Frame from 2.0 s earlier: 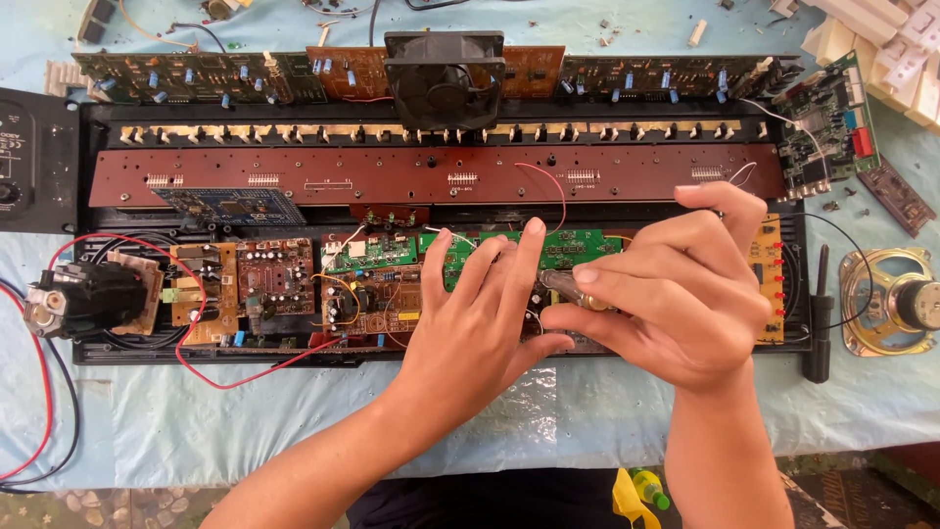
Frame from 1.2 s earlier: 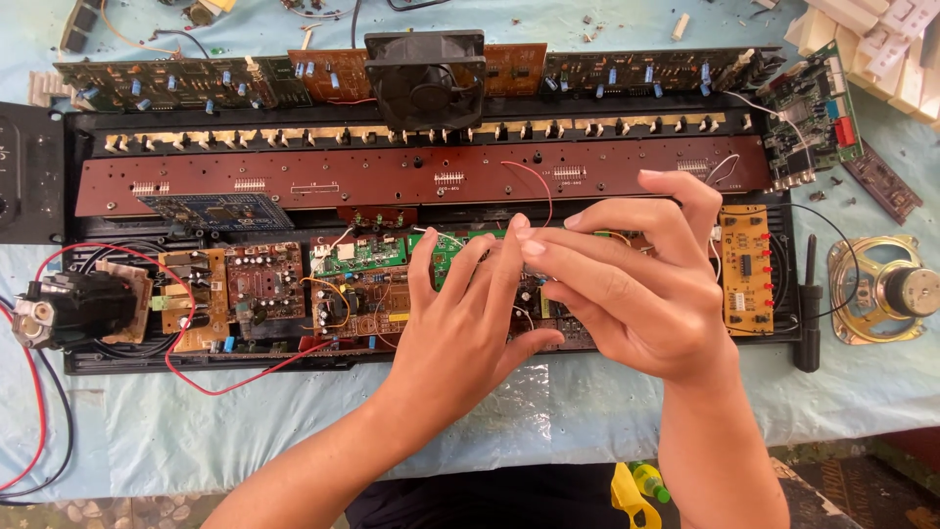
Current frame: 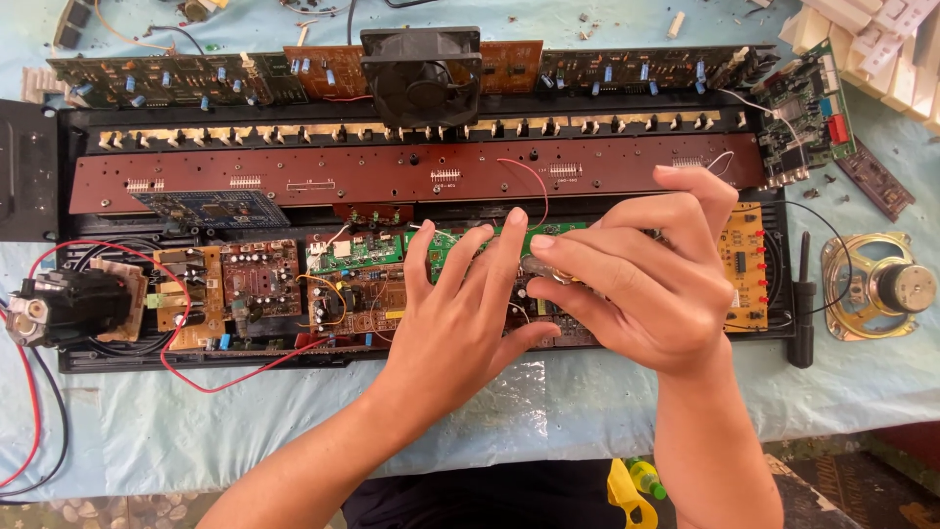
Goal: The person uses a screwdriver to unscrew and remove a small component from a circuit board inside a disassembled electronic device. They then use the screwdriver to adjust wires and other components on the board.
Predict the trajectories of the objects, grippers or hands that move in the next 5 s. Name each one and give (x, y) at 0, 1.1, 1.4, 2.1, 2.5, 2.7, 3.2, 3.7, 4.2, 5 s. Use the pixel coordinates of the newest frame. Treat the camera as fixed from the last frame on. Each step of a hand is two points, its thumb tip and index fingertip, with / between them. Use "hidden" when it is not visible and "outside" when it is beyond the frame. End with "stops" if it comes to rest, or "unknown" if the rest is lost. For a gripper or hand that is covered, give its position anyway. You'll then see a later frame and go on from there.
clear-handled screwdriver with brass cap: (543, 270) (581, 324) (587, 326) (603, 305) (604, 305) (601, 302) (579, 302) (571, 301) (574, 296) (564, 292)
right hand: (535, 278)/(542, 245) (578, 295)/(575, 263) (579, 299)/(588, 272) (568, 323)/(611, 288) (565, 323)/(613, 290) (566, 314)/(604, 282) (577, 305)/(581, 279) (576, 304)/(574, 280) (600, 292)/(566, 269) (583, 290)/(571, 278)

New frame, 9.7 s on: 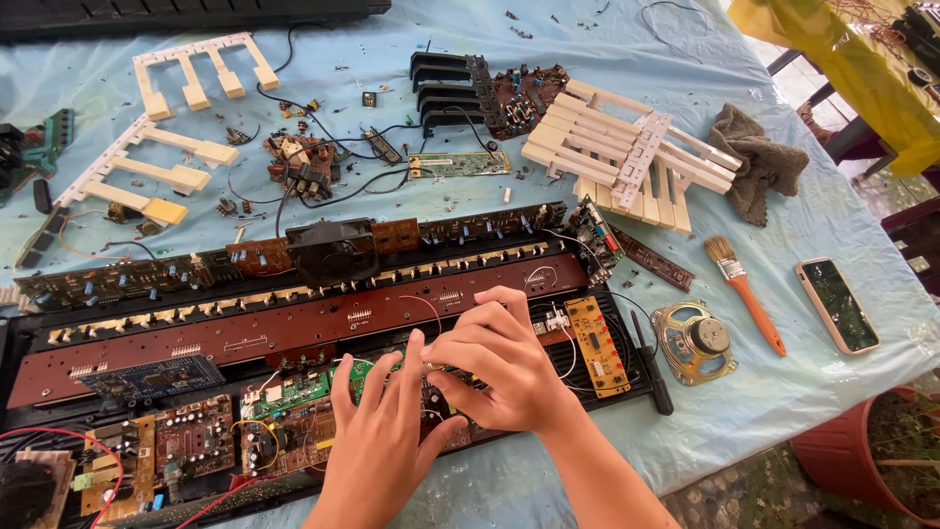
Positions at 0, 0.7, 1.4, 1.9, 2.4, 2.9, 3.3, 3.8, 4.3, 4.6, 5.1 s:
clear-handled screwdriver with brass cap: (433, 367) (433, 367) (437, 373) (435, 378) (438, 380) (442, 392) (434, 381) (443, 353) (433, 356) (439, 349) (424, 358)
left hand: (463, 418)/(418, 340) (463, 419)/(418, 340) (465, 416)/(418, 339) (463, 419)/(417, 347) (465, 423)/(424, 352) (453, 423)/(425, 369) (455, 420)/(423, 367) (460, 414)/(412, 339) stops
right hand: (433, 370)/(432, 360) (435, 369)/(432, 360) (424, 381)/(440, 364) (422, 388)/(426, 368) (423, 399)/(436, 371) (419, 407)/(438, 377) (419, 398)/(432, 371) (446, 356)/(447, 340) (428, 358)/(432, 342) (433, 353)/(438, 338) (421, 364)/(418, 344)

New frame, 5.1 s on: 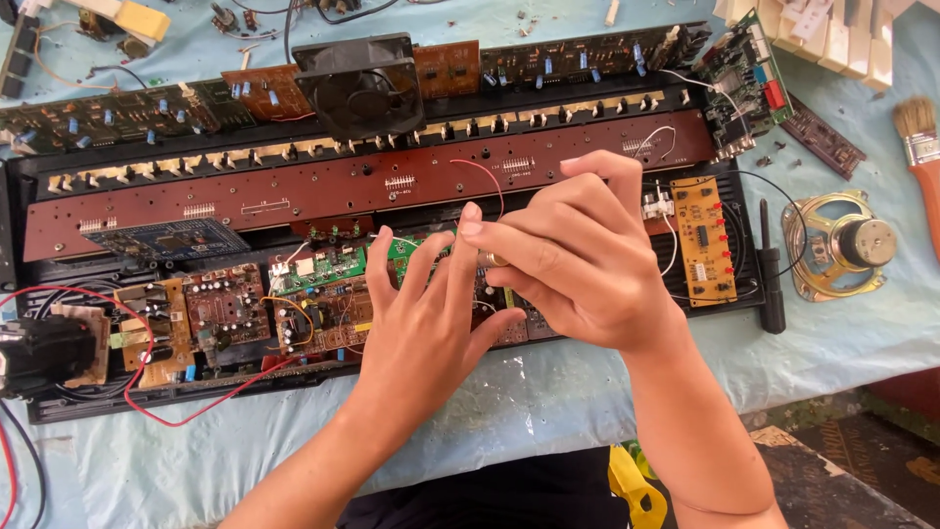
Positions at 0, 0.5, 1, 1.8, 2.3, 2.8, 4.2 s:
clear-handled screwdriver with brass cap: (492, 260) (495, 260) (549, 234) (551, 228) (554, 229) (558, 233) (563, 222)
right hand: (488, 271)/(483, 237) (484, 278)/(502, 239) (542, 239)/(565, 213) (533, 227)/(561, 212) (534, 227)/(561, 215) (545, 225)/(568, 214) (549, 216)/(578, 207)

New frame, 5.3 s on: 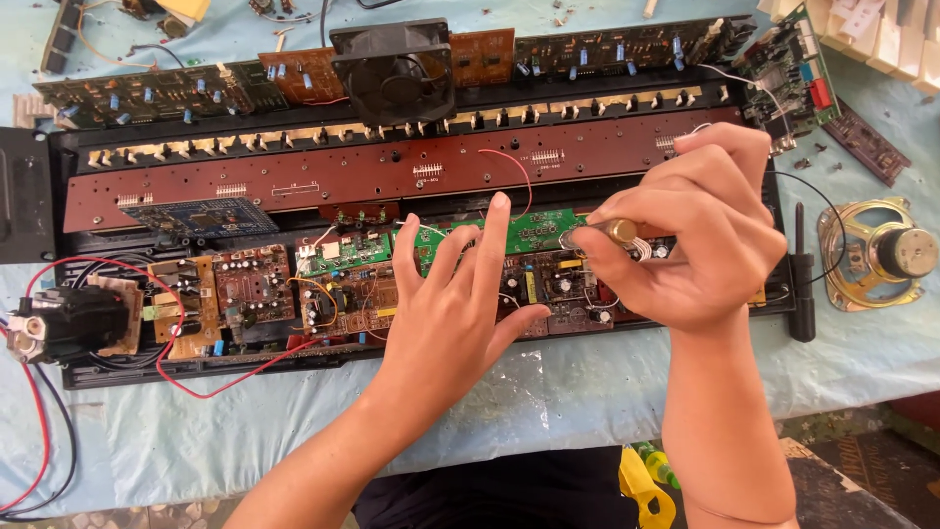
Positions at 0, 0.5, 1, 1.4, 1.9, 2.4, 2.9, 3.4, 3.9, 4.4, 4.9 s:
clear-handled screwdriver with brass cap: (595, 234) (588, 230) (576, 234) (586, 233) (593, 229) (609, 222) (602, 220) (604, 216) (583, 221) (581, 230) (545, 250)
right hand: (581, 228)/(608, 210) (569, 221)/(599, 212) (559, 226)/(588, 214) (572, 221)/(603, 216) (573, 215)/(602, 209) (591, 208)/(620, 204) (583, 208)/(614, 206) (586, 205)/(617, 198) (567, 210)/(602, 203) (561, 222)/(594, 214) (529, 250)/(559, 236)

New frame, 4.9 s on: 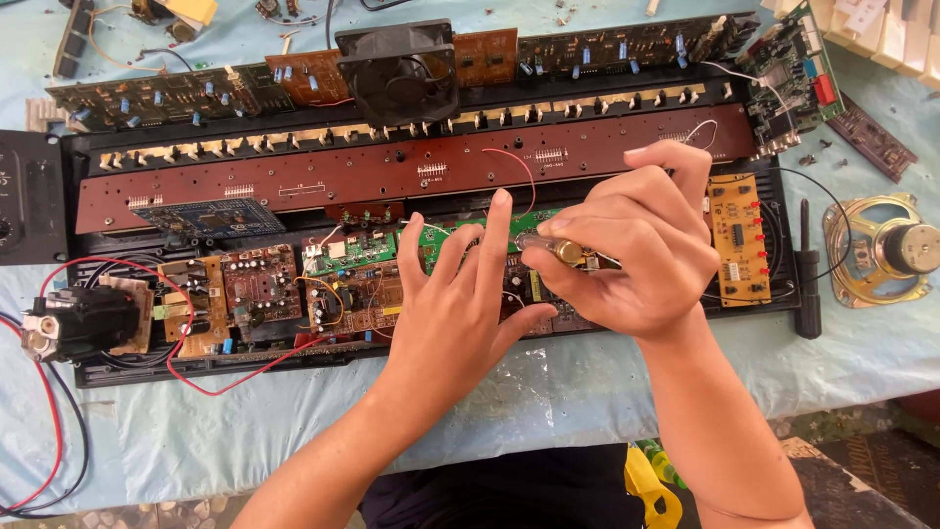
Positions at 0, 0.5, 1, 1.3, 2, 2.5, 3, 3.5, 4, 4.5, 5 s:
clear-handled screwdriver with brass cap: (545, 245) (543, 245) (547, 250) (537, 252) (529, 265) (638, 231) (618, 243) (604, 243) (534, 264) (516, 262) (514, 261)
left hand: (554, 307)/(502, 203) (553, 307)/(502, 204) (553, 307)/(503, 205) (554, 307)/(505, 206) (554, 302)/(503, 205) (557, 304)/(503, 199) (564, 315)/(509, 206) (542, 341)/(494, 344) (594, 447)/(544, 432) (610, 479)/(557, 437) (610, 487)/(557, 439)
right hand: (529, 246)/(559, 231) (526, 247)/(558, 230) (529, 250)/(563, 238) (519, 252)/(552, 241) (504, 291)/(542, 251) (671, 233)/(688, 199) (632, 247)/(655, 218) (611, 245)/(643, 219) (525, 265)/(559, 242) (503, 264)/(537, 242) (490, 269)/(526, 243)

